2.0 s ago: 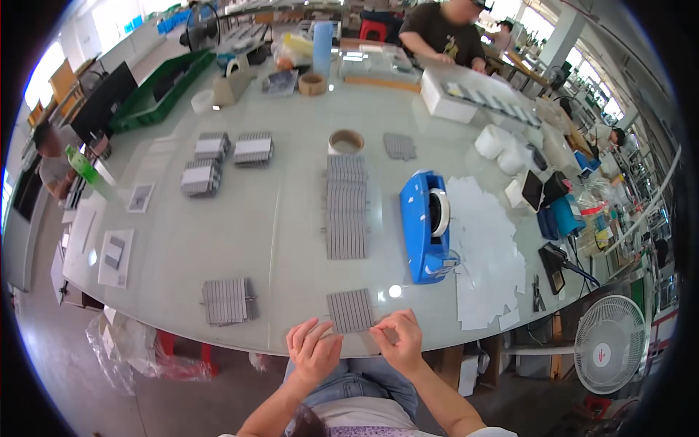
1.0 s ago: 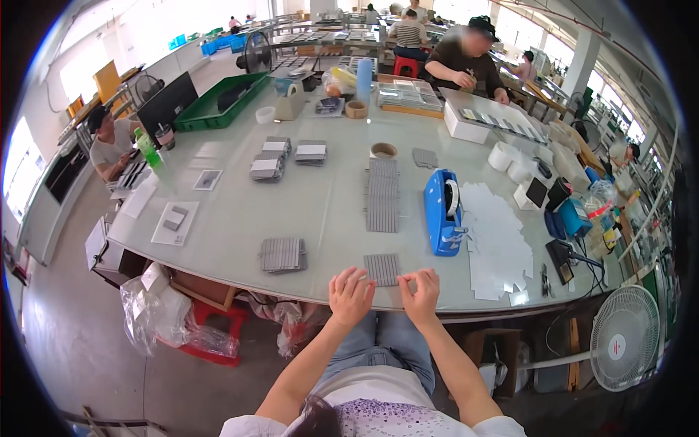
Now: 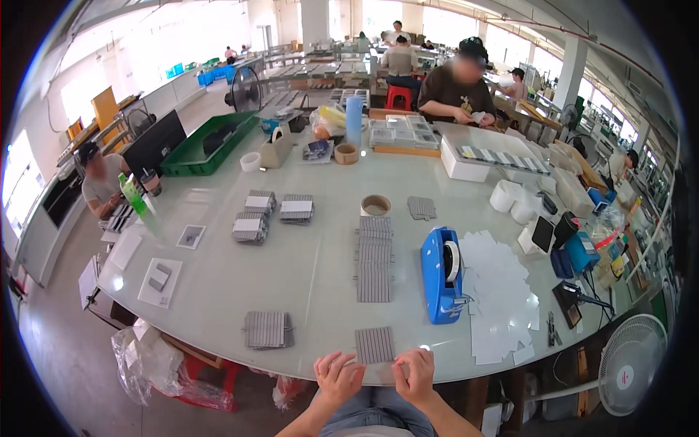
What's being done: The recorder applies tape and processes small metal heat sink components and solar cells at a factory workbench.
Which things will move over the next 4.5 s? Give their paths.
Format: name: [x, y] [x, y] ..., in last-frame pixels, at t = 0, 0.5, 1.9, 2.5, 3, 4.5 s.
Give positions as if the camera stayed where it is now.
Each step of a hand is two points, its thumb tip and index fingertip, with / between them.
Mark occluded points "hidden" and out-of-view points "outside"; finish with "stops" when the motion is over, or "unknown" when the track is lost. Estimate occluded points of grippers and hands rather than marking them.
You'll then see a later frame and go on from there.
strip of clear tape: [379, 365] [378, 372] [408, 373] [381, 375] [375, 370] [378, 368]
left hand: [360, 366]/[358, 367] [358, 376]/[357, 377] [393, 378]/[388, 373] [367, 383]/[364, 382] [356, 375]/[353, 376] [360, 369]/[356, 373]
right hand: [395, 365]/[400, 364] [396, 371]/[400, 369] [426, 369]/[434, 367] [397, 367]/[404, 365] stops

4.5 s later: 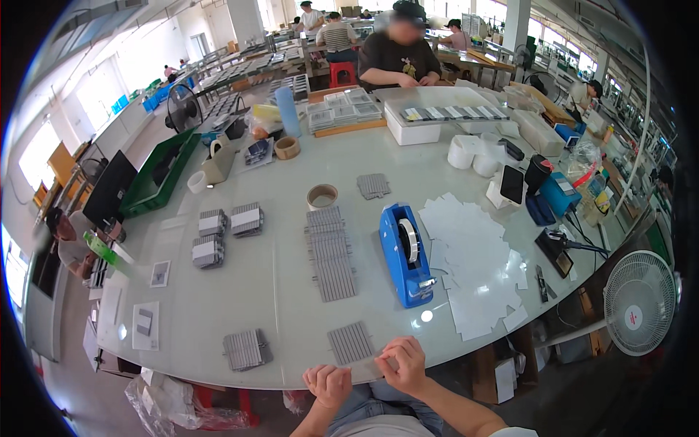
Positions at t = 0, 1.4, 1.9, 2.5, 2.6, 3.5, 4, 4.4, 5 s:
strip of clear tape: [364, 365] [366, 385] [367, 384] [381, 379] [379, 378] [359, 351] stops
left hand: [348, 369]/[344, 374] [360, 390]/[350, 388] [363, 387]/[355, 389] [375, 386]/[365, 385] [375, 383]/[366, 386] [346, 359]/[337, 360] [345, 358]/[338, 360] [343, 359]/[329, 352] [343, 379]/[341, 359]
right hand: [378, 360]/[387, 358] [373, 379]/[375, 375] [372, 382]/[374, 379] [388, 376]/[388, 371] [386, 377]/[386, 373] [374, 347]/[380, 345] [374, 348]/[379, 346] [377, 345]/[384, 338] [362, 371]/[350, 353]

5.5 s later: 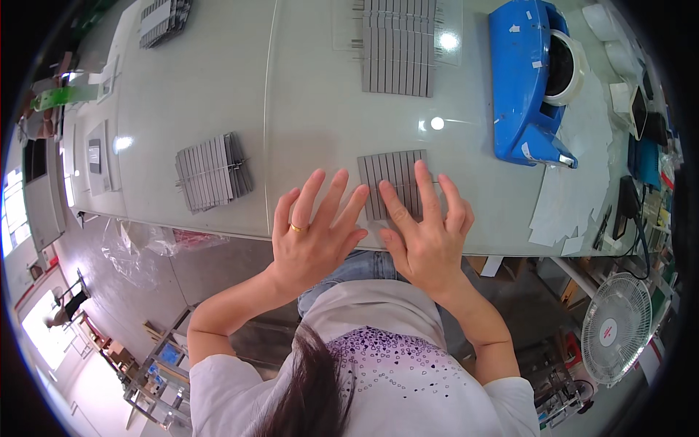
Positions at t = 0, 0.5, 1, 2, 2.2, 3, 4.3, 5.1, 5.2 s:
striped solar cell, grey back and blue front: [393, 184] [392, 183] [398, 184] [435, 246] [473, 240] [479, 280] [409, 187] [425, 191] [426, 191]
black-handled knife: [603, 229] [603, 229] [603, 229] [603, 229] [603, 229] [603, 229] [608, 226] [509, 199] [505, 195]
left hand: [363, 226]/[364, 191] [362, 229]/[361, 190] [346, 229]/[341, 186] [370, 261]/[358, 208] [438, 279]/[434, 207] [470, 292]/[458, 284] [339, 194]/[369, 181] [400, 204]/[448, 199] [403, 217]/[449, 209]
right hand: [386, 227]/[387, 188] [417, 221]/[422, 182] [416, 223]/[429, 184] [446, 260]/[437, 248] [482, 259]/[472, 239] [517, 283]/[501, 280] [592, 226]/[601, 228] [498, 192]/[501, 187] [490, 185]/[498, 182]

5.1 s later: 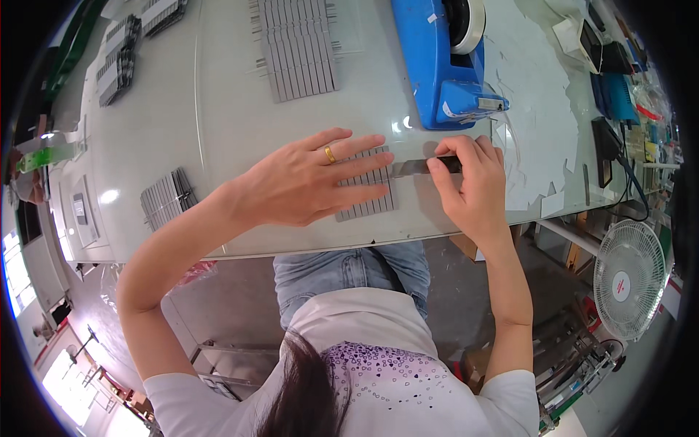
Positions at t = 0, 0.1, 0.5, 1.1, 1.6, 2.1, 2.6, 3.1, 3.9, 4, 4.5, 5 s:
striped solar cell, grey back and blue front: [365, 184] [365, 183] [364, 184] [366, 182] [364, 183] [368, 180] [354, 188] [368, 184] [372, 184] [372, 181] [363, 175] [354, 169]
black-handled knife: [435, 165] [431, 163] [430, 160] [432, 161] [431, 163] [430, 166] [535, 171] [586, 178] stops
left hand: [345, 202]/[390, 186] [350, 215]/[394, 195] [354, 231]/[393, 196] [355, 233]/[395, 193] [354, 234]/[392, 191] [355, 236]/[395, 191] [339, 241]/[377, 194] [356, 252]/[399, 205] [365, 246]/[393, 192] [364, 244]/[390, 190] [354, 234]/[377, 180] [342, 238]/[363, 194]
right hand: [444, 166]/[446, 160] [434, 161]/[442, 155] [428, 160]/[441, 156] [430, 158]/[443, 156] [406, 171]/[436, 160] [404, 180]/[439, 166] [585, 170]/[588, 172] [405, 185]/[407, 163] [391, 188]/[394, 186] [383, 195]/[384, 194] [343, 202]/[350, 201] [359, 188]/[364, 187]

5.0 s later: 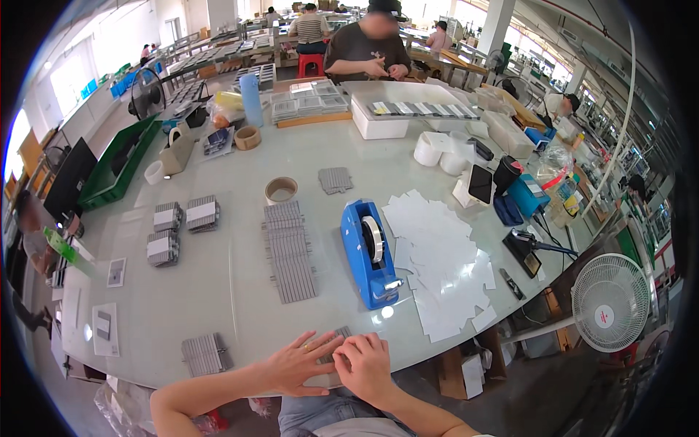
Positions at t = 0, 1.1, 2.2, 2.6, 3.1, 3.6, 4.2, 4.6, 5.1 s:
striped solar cell, grey back and blue front: [334, 347] [345, 354] [353, 370] [374, 314] [336, 189] [328, 193] [316, 200] stops
strip of clear tape: hidden [313, 422] hidden hidden hidden hidden hidden [292, 405] hidden
left hand: [332, 393]/[343, 363] [329, 396]/[357, 366] [304, 408]/[301, 407] [305, 389]/[304, 389] [303, 385]/[302, 384] [278, 398]/[276, 395] outside [283, 410]/[281, 408] [310, 384]/[305, 380]
right hand: [338, 358]/[341, 356] [326, 417]/[323, 413] [364, 385]/[344, 362] [386, 303]/[382, 306] [355, 187]/[351, 174] [363, 390]/[351, 377] [264, 396]/[263, 399] [337, 398]/[324, 391] [319, 322]/[310, 304]

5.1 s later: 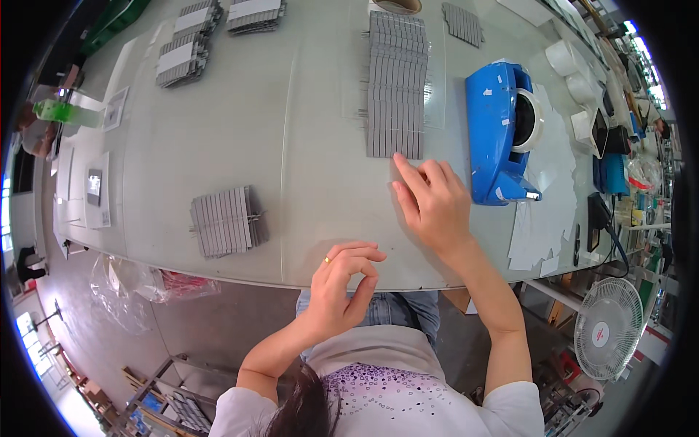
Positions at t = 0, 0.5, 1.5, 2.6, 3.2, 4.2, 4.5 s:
striped solar cell, grey back: [394, 132] [392, 228] stops
strip of clear tape: hidden hidden [395, 298] [404, 279] [406, 272] [380, 278] [370, 278]
left hand: [372, 274]/[372, 273] [347, 274]/[351, 272] [370, 301]/[365, 291] [378, 285]/[378, 279] [395, 278]/[396, 284] [365, 283]/[366, 286] [358, 281]/[357, 288]
right hand: [402, 186]/[399, 159] [431, 278]/[432, 257] [415, 295]/[426, 292] [419, 280]/[427, 279] [415, 266]/[418, 263] [394, 274]/[398, 270] [379, 272]/[380, 267]

